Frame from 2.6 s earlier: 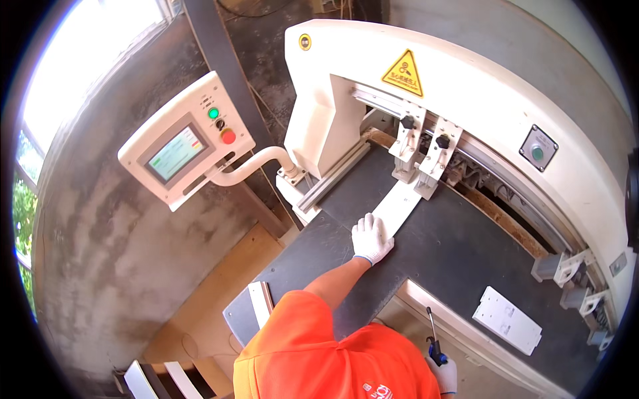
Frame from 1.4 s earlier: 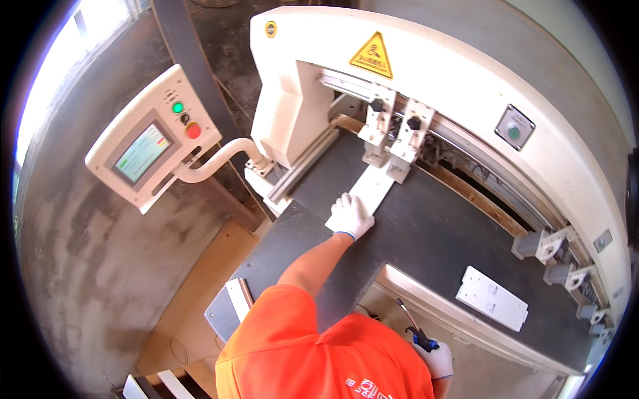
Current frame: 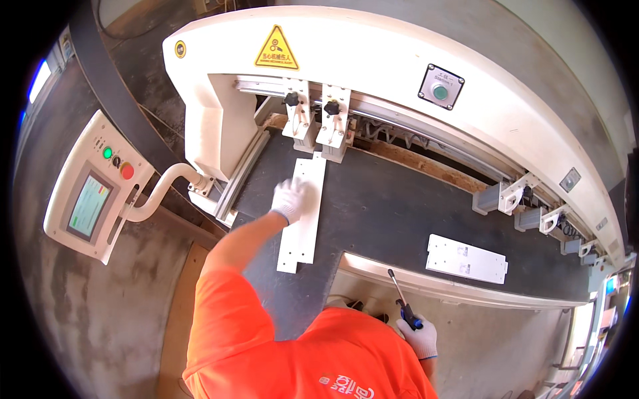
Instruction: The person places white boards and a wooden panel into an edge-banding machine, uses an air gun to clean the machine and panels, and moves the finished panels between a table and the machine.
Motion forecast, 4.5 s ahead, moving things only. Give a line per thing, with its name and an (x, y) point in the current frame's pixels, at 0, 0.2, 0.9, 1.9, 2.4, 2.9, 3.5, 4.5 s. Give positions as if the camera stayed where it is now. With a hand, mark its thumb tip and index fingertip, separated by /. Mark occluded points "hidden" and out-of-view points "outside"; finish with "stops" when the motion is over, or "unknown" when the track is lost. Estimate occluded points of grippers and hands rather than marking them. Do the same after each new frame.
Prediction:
blue and black air gun: (406, 310) (403, 312) (419, 285) (451, 217) (411, 321) (422, 327) (401, 319) (410, 323)
pair of white drilled boards: (303, 212) (304, 210) (300, 191) (303, 192) (303, 195) (308, 191) stops
left hand: (305, 212)/(302, 188) (316, 236)/(293, 210) (325, 194)/(306, 175) (325, 192)/(303, 175) (322, 190)/(303, 174) (317, 205)/(300, 184) (307, 206)/(288, 190) (312, 207)/(293, 189)
right hand: (401, 323)/(407, 323) (397, 324)/(402, 324) (408, 297)/(412, 293) (441, 227)/(444, 227) (407, 329)/(410, 339) (417, 338)/(419, 343) (400, 329)/(408, 332) (403, 332)/(409, 337)

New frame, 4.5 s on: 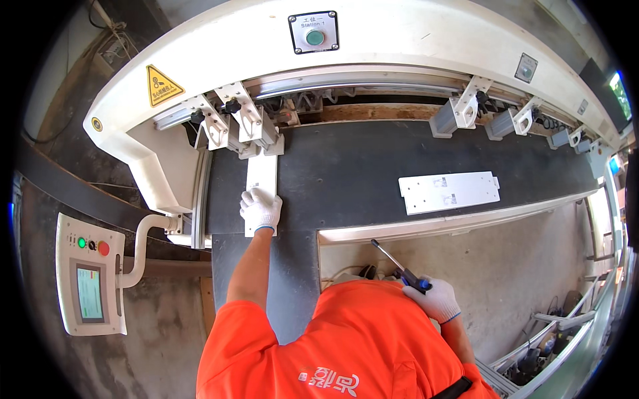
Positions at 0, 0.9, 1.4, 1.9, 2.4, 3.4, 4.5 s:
blue and black air gun: (410, 277) (427, 279) (432, 271) (454, 275) (466, 268) (422, 251) (401, 245)
pair of white drilled boards: (262, 188) (260, 189) (300, 196) (399, 176) (455, 187) (459, 191) (459, 191)
pair of white drilled boards: (232, 342) (232, 342) (232, 342) (232, 342) (232, 342) (289, 221) (260, 191)
left hand: (276, 199)/(252, 190) (273, 200)/(251, 190) (305, 222)/(280, 206) (379, 207)/(375, 173) (419, 207)/(413, 173) (297, 223)/(281, 223) (277, 187)/(262, 177)
right hand: (404, 289)/(416, 291) (424, 292)/(431, 291) (430, 284)/(440, 282) (453, 286)/(457, 286) (466, 279)/(468, 279) (421, 264)/(435, 260) (397, 257)/(407, 258)

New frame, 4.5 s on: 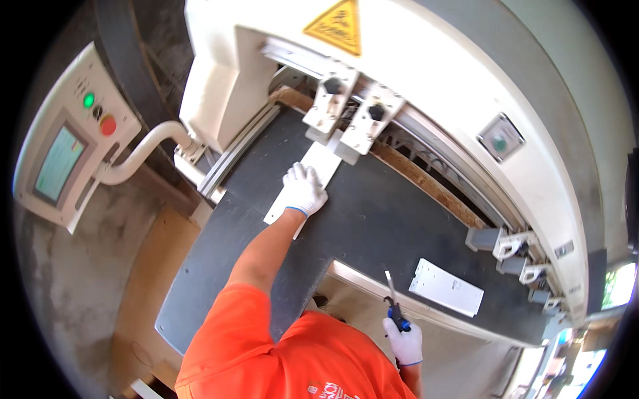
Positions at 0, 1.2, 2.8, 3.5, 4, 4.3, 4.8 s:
blue and black air gun: (395, 312) (475, 234) outside outside outside outside outside
pair of white drilled boards: (305, 186) (320, 183) hidden hidden hidden hidden hidden
left hand: (317, 190)/(309, 171) (321, 188)/(312, 175) outside outside outside outside outside
right hand: (388, 320)/(392, 324) (467, 247)/(468, 260) outside unknown

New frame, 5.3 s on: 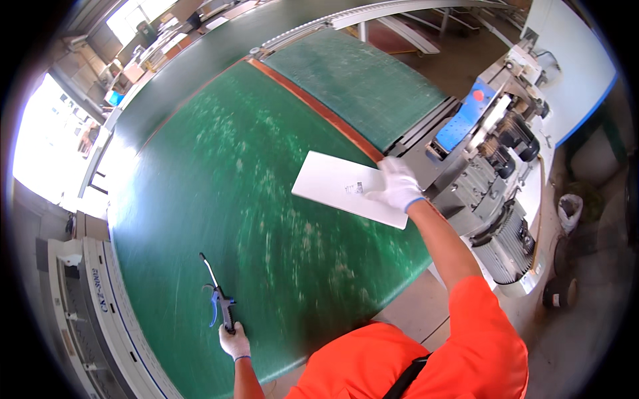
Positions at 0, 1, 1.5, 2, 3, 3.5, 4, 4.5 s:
blue and black air gun: (222, 303) (262, 291) (242, 321) (220, 333) (219, 326) (219, 323) (225, 385) outside
white rectangular panel: (351, 189) (207, 77) (207, 77) (207, 77) (207, 77) (207, 77) (207, 77) hidden
white rectangular panel: hidden hidden hidden hidden (434, 154) (426, 170) (400, 169) (228, 286)
left hand: (237, 323)/(233, 325) (295, 310)/(297, 309) (282, 337)/(278, 333) (259, 339)/(258, 335) (258, 334)/(258, 328) (257, 331)/(257, 326) (258, 387)/(258, 386) outside
right hand: (370, 197)/(386, 165) (309, 227)/(314, 207) (321, 283)/(325, 265) (304, 280)/(303, 261) (396, 152)/(401, 141) (367, 194)/(375, 181) (425, 160)/(445, 150) (266, 358)/(251, 340)

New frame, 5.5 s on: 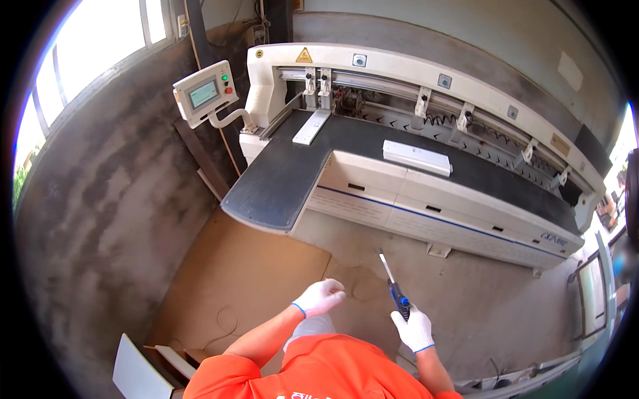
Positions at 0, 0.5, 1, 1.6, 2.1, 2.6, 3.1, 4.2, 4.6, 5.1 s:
blue and black air gun: (398, 296) (408, 236) (391, 192) (378, 182) (376, 176) (388, 122) (378, 91) (374, 233) (362, 300) (370, 340)
pair of white drilled boards: (312, 127) (312, 127) (317, 144) (312, 133) (310, 126) (307, 127) (310, 129) hidden hidden hidden
left hand: (342, 294)/(340, 290) (318, 152)/(307, 147) (296, 152)/(303, 138) (321, 154)/(306, 143) (319, 139)/(310, 129) (320, 136)/(312, 128) (319, 139)/(311, 130) (384, 224)/(390, 218) (400, 256)/(401, 253) (415, 308)/(414, 307)
right hand: (395, 313)/(405, 311) (401, 246)/(405, 252) (385, 195)/(391, 203) (372, 185)/(378, 192) (370, 179)/(375, 185) (383, 129)/(384, 132) (372, 96)/(381, 98) (361, 244)/(367, 251) (344, 300)/(345, 310) (352, 331)/(348, 343)

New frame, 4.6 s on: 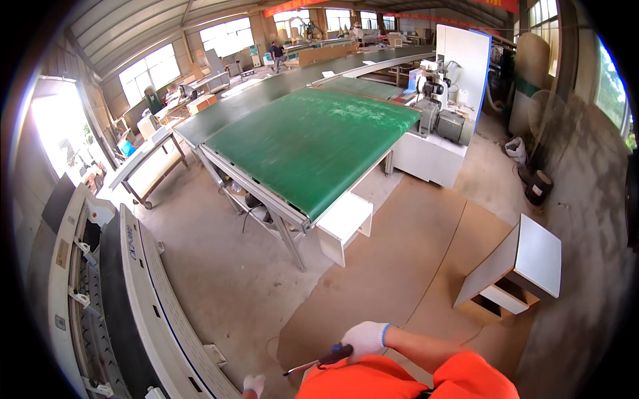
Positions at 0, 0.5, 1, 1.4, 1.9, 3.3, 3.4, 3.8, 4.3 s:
blue and black air gun: (332, 356) (342, 317) (310, 306) (341, 319) (356, 371) outside outside outside outside
left hand: (260, 377)/(257, 379) (277, 326)/(277, 327) (285, 388)/(285, 392) (376, 376)/(382, 380) (427, 385)/(429, 381) unknown
right hand: (352, 363)/(353, 353) (356, 331)/(363, 322) (333, 306)/(334, 299) (355, 318)/(350, 317) (367, 361)/(359, 355) outside outside outside outside

